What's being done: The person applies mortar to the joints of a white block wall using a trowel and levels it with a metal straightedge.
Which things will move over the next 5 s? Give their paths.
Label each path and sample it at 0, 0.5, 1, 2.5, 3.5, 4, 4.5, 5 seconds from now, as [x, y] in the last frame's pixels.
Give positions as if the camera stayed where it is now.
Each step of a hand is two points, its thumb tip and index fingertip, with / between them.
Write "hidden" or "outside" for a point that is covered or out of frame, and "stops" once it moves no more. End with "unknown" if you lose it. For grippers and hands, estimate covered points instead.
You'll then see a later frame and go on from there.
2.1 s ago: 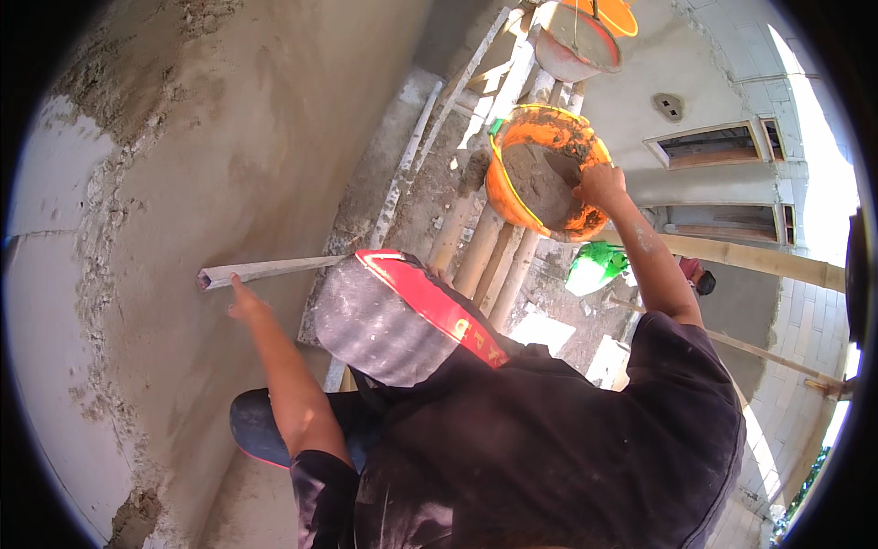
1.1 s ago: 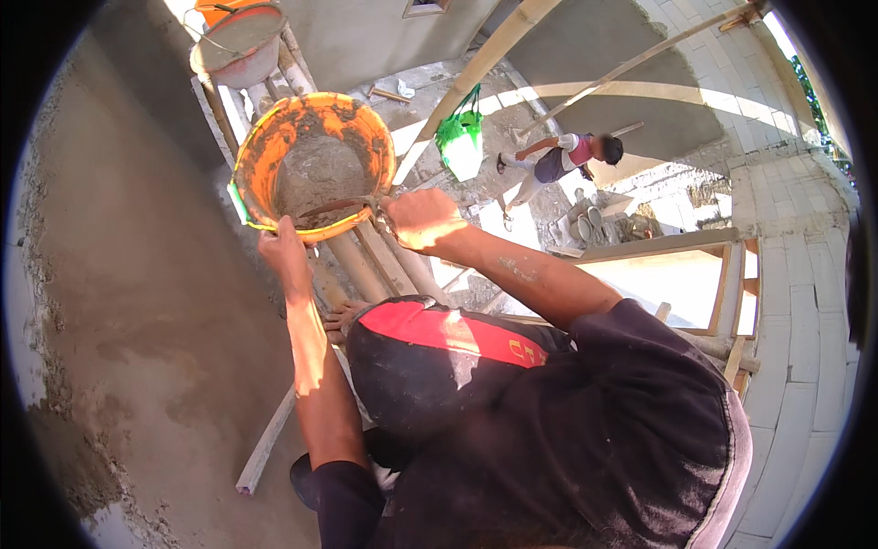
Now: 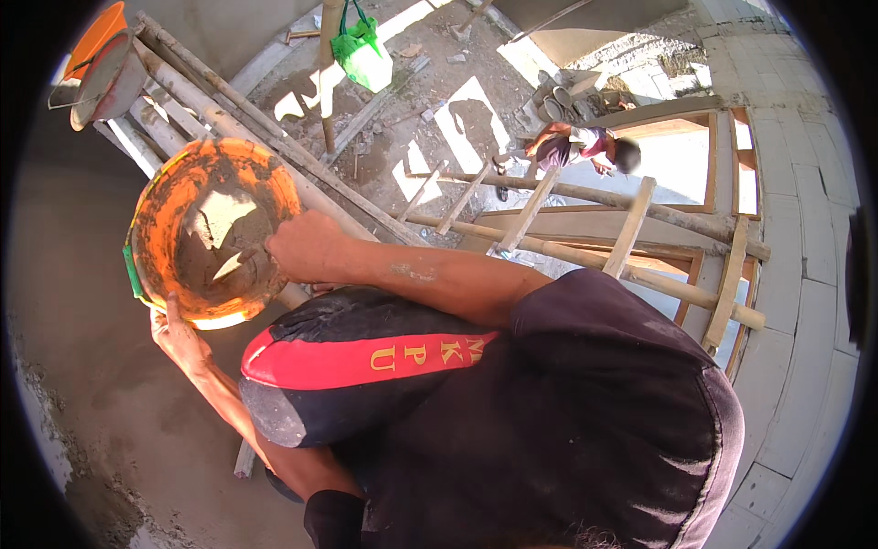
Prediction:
orange mortar bucket with green handle grip: [215, 233] [236, 214] [236, 226] [240, 443] [367, 494] [348, 495] [359, 489] [332, 488]
trowel with wooden handle: [241, 250] [234, 196] [261, 239] [43, 273] [120, 456] [116, 523] [148, 444] [267, 513]
left hand: [173, 291]/[171, 281] [169, 238]/[170, 242] [189, 262]/[186, 255] [274, 470]/[240, 479] [424, 522]/[406, 534] [403, 521]/[383, 534] [410, 514]/[389, 527] [376, 511]/[357, 528]
right hand: [291, 261]/[294, 254] [273, 198]/[271, 189] [325, 215]/[318, 200] [102, 282]/[106, 278] [139, 447]/[155, 447] [125, 517]/[146, 526] [155, 440]/[173, 451] [259, 461]/[251, 448]

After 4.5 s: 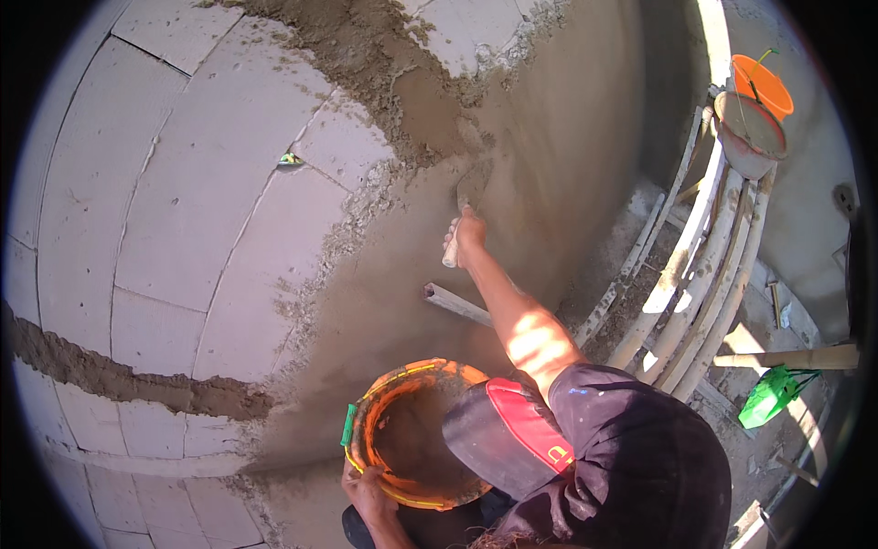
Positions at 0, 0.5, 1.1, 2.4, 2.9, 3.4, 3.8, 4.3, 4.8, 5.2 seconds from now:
orange mortar bucket with green handle grip: [423, 434] [431, 406] [439, 395] [432, 401] [432, 400] [436, 401] [434, 390] [431, 395] [428, 393] [435, 375]
trowel with wooden handle: [469, 196] [425, 337] [483, 423] [458, 167] [424, 55] [393, 103] [284, 2] [445, 347] [478, 418] [457, 381]
left hand: [379, 469]/[364, 443] [387, 437]/[363, 408] [399, 403]/[378, 375] [386, 431]/[366, 402] [390, 431]/[374, 406] [394, 433]/[377, 403] [393, 423]/[373, 391] [397, 416]/[371, 385] [396, 406]/[372, 376] [401, 406]/[378, 378]
right hand: [463, 200]/[452, 219] [474, 347]/[481, 336] [518, 404]/[528, 404] [466, 225]/[474, 213] [445, 93]/[456, 92] [373, 121]/[371, 141] [271, 28]/[278, 52] [492, 344]/[491, 335] [513, 415]/[525, 401] [505, 380]/[522, 390]

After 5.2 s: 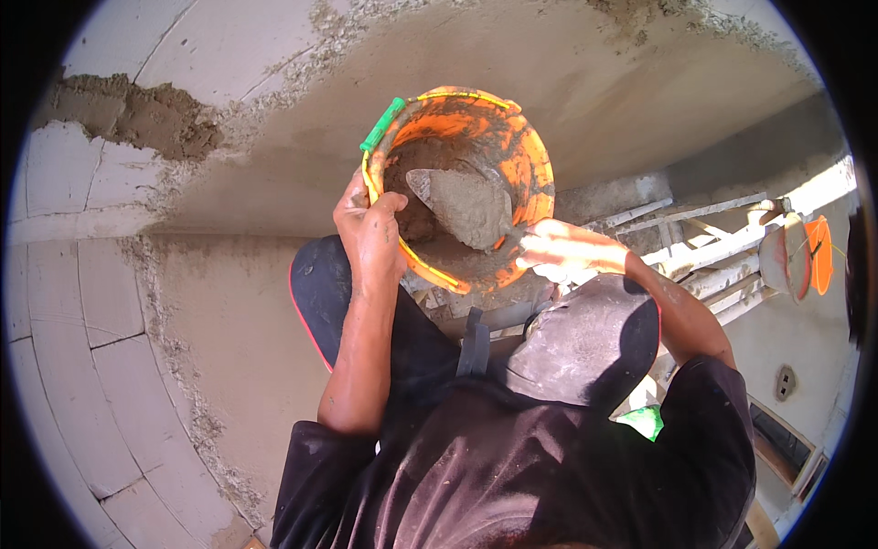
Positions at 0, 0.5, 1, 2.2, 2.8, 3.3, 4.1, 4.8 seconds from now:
orange mortar bucket with green handle grip: [460, 188] [465, 189] [467, 197] [493, 176] [482, 176] [476, 185] [494, 180] [486, 163]
trowel with wooden handle: [471, 210] hidden hidden [491, 219] hidden hidden [529, 147] [492, 180]
left hand: [398, 203]/[383, 157] [405, 193]/[397, 150] [393, 210]/[387, 162] [434, 181]/[421, 132] [420, 179]/[413, 140] [414, 185]/[407, 147] [437, 179]/[428, 127] [426, 174]/[413, 128]

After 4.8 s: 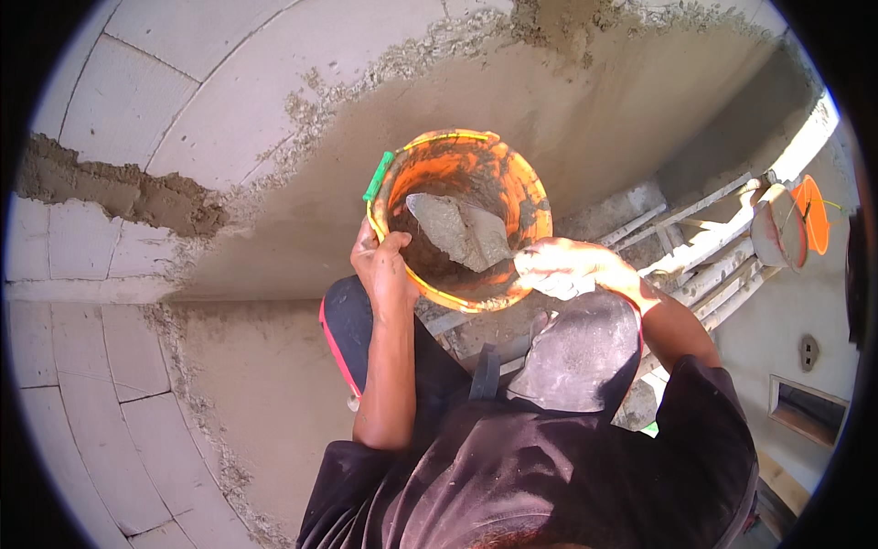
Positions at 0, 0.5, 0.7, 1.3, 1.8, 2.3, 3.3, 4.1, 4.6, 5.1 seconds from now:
orange mortar bucket with green handle grip: [460, 220] [463, 238] [447, 233] [411, 160] [538, 149] hidden hidden hidden hidden hidden
trowel with wooden handle: [466, 235] hidden hidden [676, 250] [604, 503] hidden hidden [515, 146] [515, 113] [525, 121]
left hand: [408, 238]/[392, 198] [409, 240]/[399, 211] [386, 235]/[382, 212] [321, 116]/[321, 115] outside unknown

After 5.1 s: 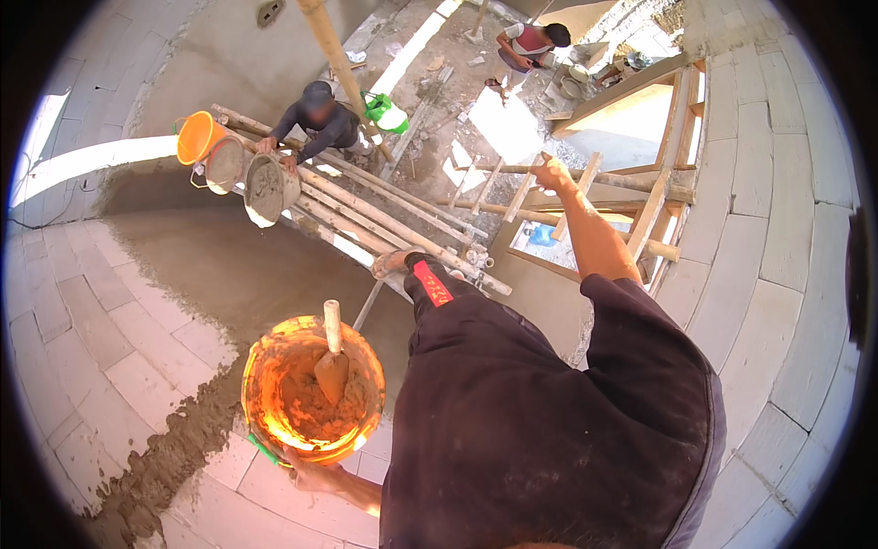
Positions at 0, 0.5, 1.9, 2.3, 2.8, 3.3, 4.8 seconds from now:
orange mortar bucket with green handle grip: [314, 390] [313, 387] [321, 384] [323, 385] [304, 385] [271, 402] [454, 468]
trowel with wooden handle: [332, 365] [331, 362] [339, 367] [344, 372] [340, 376] [325, 350] [268, 512]
left hand: [287, 446]/[277, 443] [289, 443]/[283, 441] [301, 449]/[286, 444] [296, 448]/[291, 443] [290, 445]/[291, 441] [269, 439]/[274, 441] [492, 514]/[498, 505]
right hand: [529, 170]/[534, 169] [472, 287]/[483, 292] [351, 345]/[337, 341] [363, 343]/[352, 336] [370, 339]/[361, 336] [329, 322]/[320, 316] [291, 492]/[277, 489]

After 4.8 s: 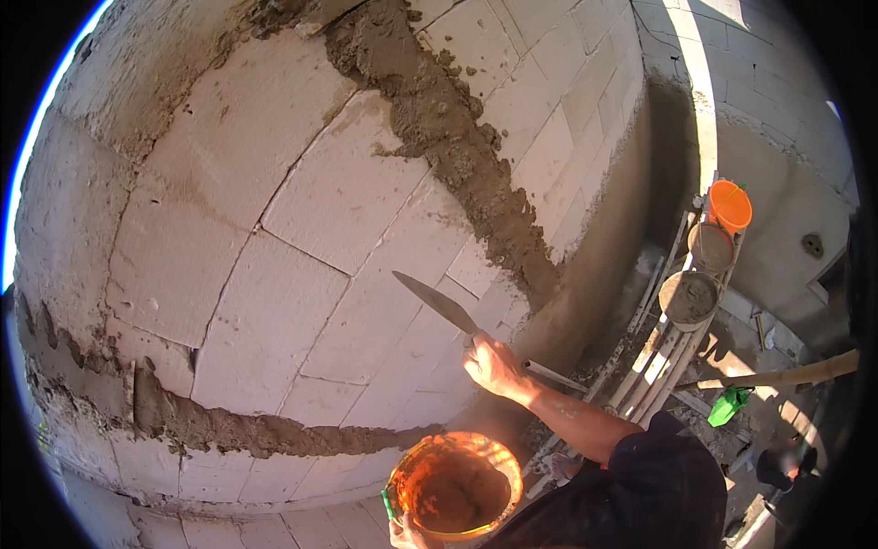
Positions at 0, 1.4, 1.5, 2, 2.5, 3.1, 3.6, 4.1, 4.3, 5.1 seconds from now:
orange mortar bucket with green handle grip: [457, 484] [548, 392] [549, 402] [490, 416] [441, 491] [488, 448] [522, 423] [493, 427] [481, 450] [535, 387]
trowel with wooden handle: [443, 306] [540, 436] [532, 444] [547, 356] [469, 211] [518, 452] [523, 461] [626, 140] [697, 70] [530, 409]
left hand: [403, 508]/[406, 510] [496, 389]/[492, 382] [502, 390]/[498, 382] [434, 437]/[432, 435] [394, 511]/[391, 503] [439, 450]/[437, 443] [472, 414]/[468, 405] [442, 451]/[442, 449] [433, 476]/[435, 476] [472, 401]/[471, 398]
right hand: [469, 344]/[473, 329] [575, 446]/[576, 437] [568, 467]/[572, 462] [559, 429]/[558, 428] [495, 256]/[505, 250] [533, 459]/[534, 449] [552, 489]/[548, 487] [617, 297]/[594, 272] [568, 105]/[577, 93] [570, 419]/[569, 414]

